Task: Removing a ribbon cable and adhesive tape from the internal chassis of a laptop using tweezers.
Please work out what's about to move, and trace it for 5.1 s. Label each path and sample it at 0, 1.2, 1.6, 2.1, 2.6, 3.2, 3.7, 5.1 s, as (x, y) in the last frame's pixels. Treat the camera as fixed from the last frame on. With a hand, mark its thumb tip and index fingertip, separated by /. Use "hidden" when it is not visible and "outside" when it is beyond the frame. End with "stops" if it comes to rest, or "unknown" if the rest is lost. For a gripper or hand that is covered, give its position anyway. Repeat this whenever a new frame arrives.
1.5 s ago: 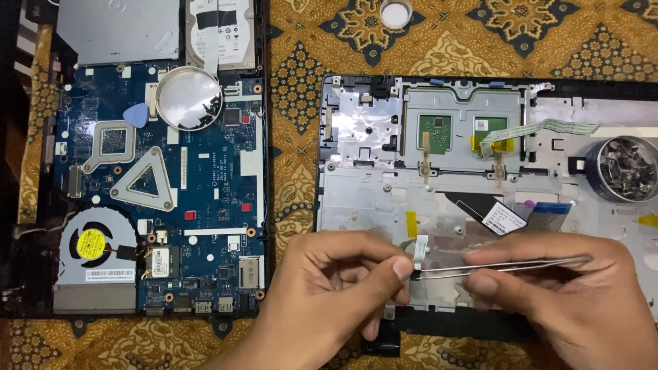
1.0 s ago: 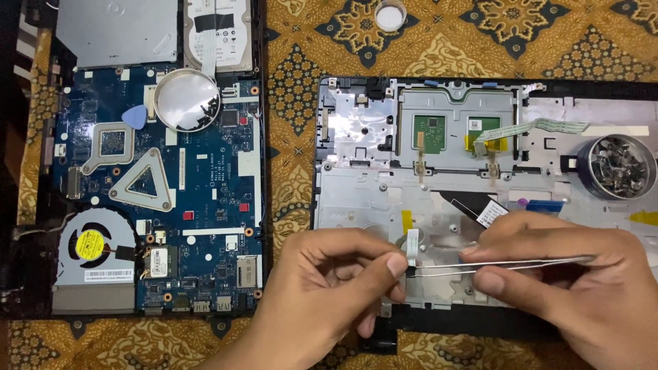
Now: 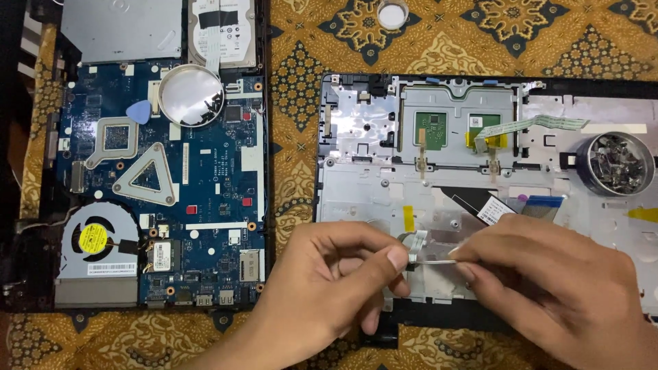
metal tweezers: (458, 262) hidden (457, 267) (465, 278) hidden hidden hidden outside
short white ribbon cable: (416, 245) (405, 243) (407, 244) (411, 245) (407, 242) stops
clear adhesive tape: (446, 245) (451, 257) (442, 254) (443, 253) (450, 255) (449, 256) (453, 255) (455, 257)
left hand: (405, 251)/(415, 265) (404, 253)/(407, 262) (409, 258)/(412, 264) (411, 267)/(412, 272) (409, 258)/(410, 265) (409, 259)/(410, 264) (407, 255)/(411, 259) (402, 258)/(403, 263)
right hand: (467, 272)/(461, 257) (482, 321)/(458, 271) (473, 277)/(461, 259) (458, 281)/(455, 276) (467, 305)/(462, 281) (472, 315)/(454, 286) (472, 317)/(457, 289) outside

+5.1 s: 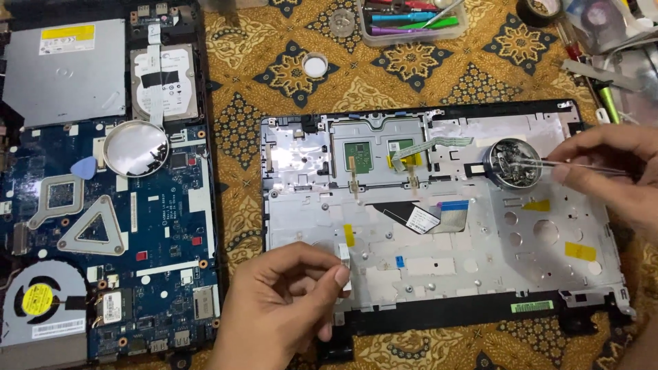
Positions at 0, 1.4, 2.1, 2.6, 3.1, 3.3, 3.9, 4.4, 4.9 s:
metal tweezers: (571, 165) (406, 268) (410, 263) (408, 262) (399, 276) (398, 273) (397, 266) (396, 272) (392, 269)
short white ribbon cable: (343, 257) (357, 267) (353, 272) (354, 272) (356, 278) (346, 286) (366, 288) stops
clear adhesive tape: (389, 264) (380, 270) (380, 282) (383, 278) (375, 288) (376, 283) (381, 286) (375, 282) (369, 277)
left hand: (343, 272)/(346, 276) (357, 292)/(354, 269) (355, 297)/(357, 281) (353, 301)/(359, 283) (349, 305)/(323, 276) (342, 303)/(341, 259) (355, 308)/(353, 287) (354, 304)/(321, 287) (352, 312)/(318, 286)
right hand: (553, 170)/(552, 160) (384, 297)/(363, 278) (390, 299)/(385, 302) (397, 293)/(389, 285) (382, 305)/(369, 295) (382, 308)/(375, 299) (389, 306)/(385, 301) (387, 316)/(391, 321) (388, 313)/(393, 318)

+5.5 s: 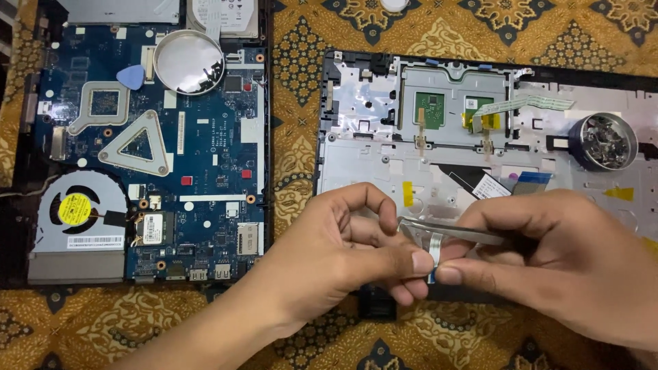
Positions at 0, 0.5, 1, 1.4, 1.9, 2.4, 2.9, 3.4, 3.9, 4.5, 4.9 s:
metal tweezers: (458, 232) (461, 230) (462, 230) (458, 226) (453, 219) (450, 223) (456, 215) (454, 218) (461, 223) (453, 226) (457, 219)
short white ribbon cable: (435, 249) (436, 245) (437, 243) (437, 241) (430, 233) (427, 235) (425, 222) (426, 225) (425, 225) (428, 224) (432, 221)
left hand: (427, 263)/(392, 235) (425, 256)/(387, 236) (422, 253)/(370, 239) (417, 249)/(373, 237) (420, 266)/(378, 230) (415, 265)/(374, 223) (410, 246)/(368, 215) (414, 254)/(370, 221) (410, 249)/(361, 221) (413, 248)/(361, 215) (427, 257)/(422, 246)
right hand: (446, 276)/(449, 276) (441, 273)/(449, 274) (437, 268)/(443, 261) (444, 262)/(446, 263) (434, 259)/(436, 251) (430, 250)/(429, 255) (429, 230)/(420, 236) (429, 235)/(422, 240) (432, 237)/(422, 235) (432, 252)/(438, 230) (432, 244)/(431, 232)

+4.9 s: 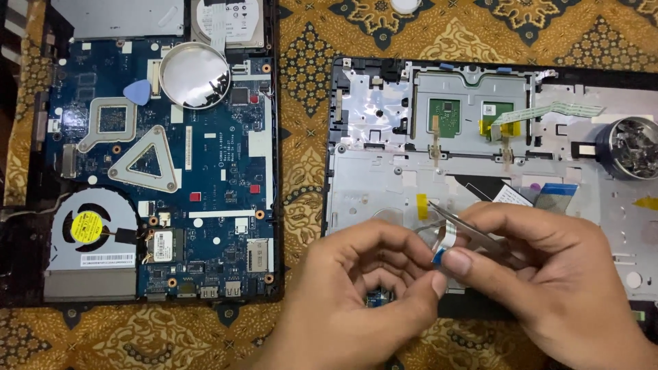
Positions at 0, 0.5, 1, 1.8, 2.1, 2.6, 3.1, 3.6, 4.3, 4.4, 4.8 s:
metal tweezers: (474, 233) (471, 236) (473, 238) (463, 230) (462, 232) (463, 240) (464, 236) (468, 240) (463, 244) (463, 245) (458, 247)
short white ribbon cable: (447, 236) (442, 239) (436, 234) (434, 235) (431, 237) (438, 232) (443, 232) (440, 239) (430, 245) stops
left hand: (442, 279)/(437, 266) (438, 269)/(431, 267) (435, 271)/(431, 263) (432, 259)/(432, 261) (430, 265)/(434, 268) (432, 262)/(433, 264) (431, 265)/(436, 263) (432, 267)/(432, 262) (432, 279)/(421, 272) (431, 279)/(421, 271) (427, 285)/(424, 275)
right hand: (446, 259)/(446, 246) (444, 262)/(449, 247) (444, 263)/(448, 249) (442, 243)/(426, 245) (439, 244)/(430, 248) (438, 253)/(441, 252) (444, 250)/(451, 257) (445, 246)/(442, 259) (434, 254)/(445, 269) (433, 258)/(441, 266) (429, 260)/(436, 270)

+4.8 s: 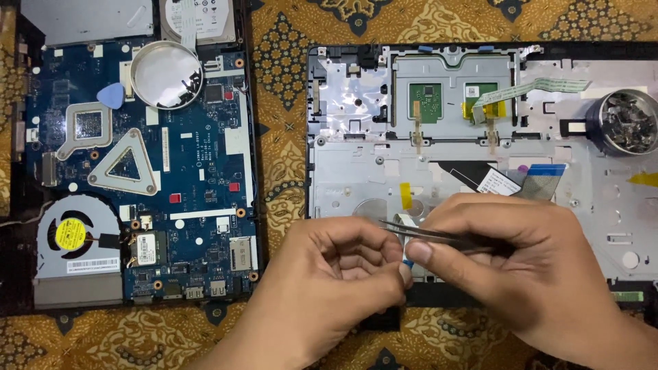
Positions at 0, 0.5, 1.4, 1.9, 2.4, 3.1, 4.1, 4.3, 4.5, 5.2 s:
metal tweezers: (440, 236) (441, 230) (458, 224) (458, 226) (466, 220) (499, 224) (535, 149) (514, 151) (475, 177) (482, 199)
short white ribbon cable: (408, 236) (410, 234) (425, 230) (421, 235) (419, 229) (404, 210) (402, 190) (407, 192) (412, 195) (415, 231)
clear adhesive tape: hidden hidden hidden hidden (440, 259) (437, 256) (433, 200) (431, 203) (420, 221) (408, 236)
left hand: (410, 277)/(407, 266) (411, 265)/(404, 258) (422, 270)/(426, 253) (417, 345)/(424, 262) (421, 270)/(418, 251) (417, 329)/(421, 258) (407, 231)/(406, 216) (411, 232)/(411, 220) (413, 234)/(420, 221) (405, 232)/(424, 196)
right hand: (410, 251)/(419, 260) (416, 254)/(410, 254) (427, 245)/(420, 249) (427, 242)/(414, 246) (438, 239)/(424, 236) (430, 278)/(458, 269) (451, 205)/(513, 207) (452, 206)/(523, 209) (425, 243)/(486, 232) (422, 255)/(498, 245)

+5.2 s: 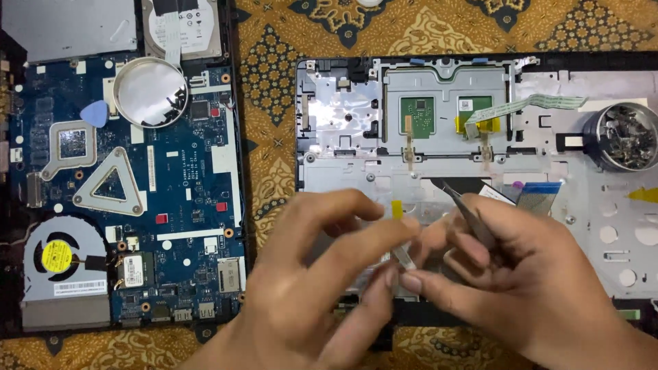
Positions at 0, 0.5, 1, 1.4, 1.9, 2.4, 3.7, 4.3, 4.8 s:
metal tweezers: (473, 220) (491, 225) (473, 225) (500, 229) (488, 266) (477, 302) (464, 276) (461, 299) (458, 321)
short white ribbon cable: (403, 257) (402, 254) (394, 274) (408, 266) (418, 257) (396, 234) (393, 238) (397, 239) (417, 227)
clear adhesive tape: (396, 262) (386, 252) (393, 266) (397, 274) (418, 260) (430, 234) (419, 242) (424, 242) (447, 232)
left hand: (388, 268)/(409, 228) (392, 256)/(388, 247) (387, 256)/(387, 250) (388, 257)/(387, 245) (406, 287)/(393, 237) (389, 262)/(366, 216) (382, 266)/(361, 226) (388, 269)/(363, 230) (391, 276)/(371, 232)
right hand: (413, 275)/(488, 268) (417, 273)/(442, 265) (405, 294)/(411, 277) (409, 300)/(425, 276) unknown

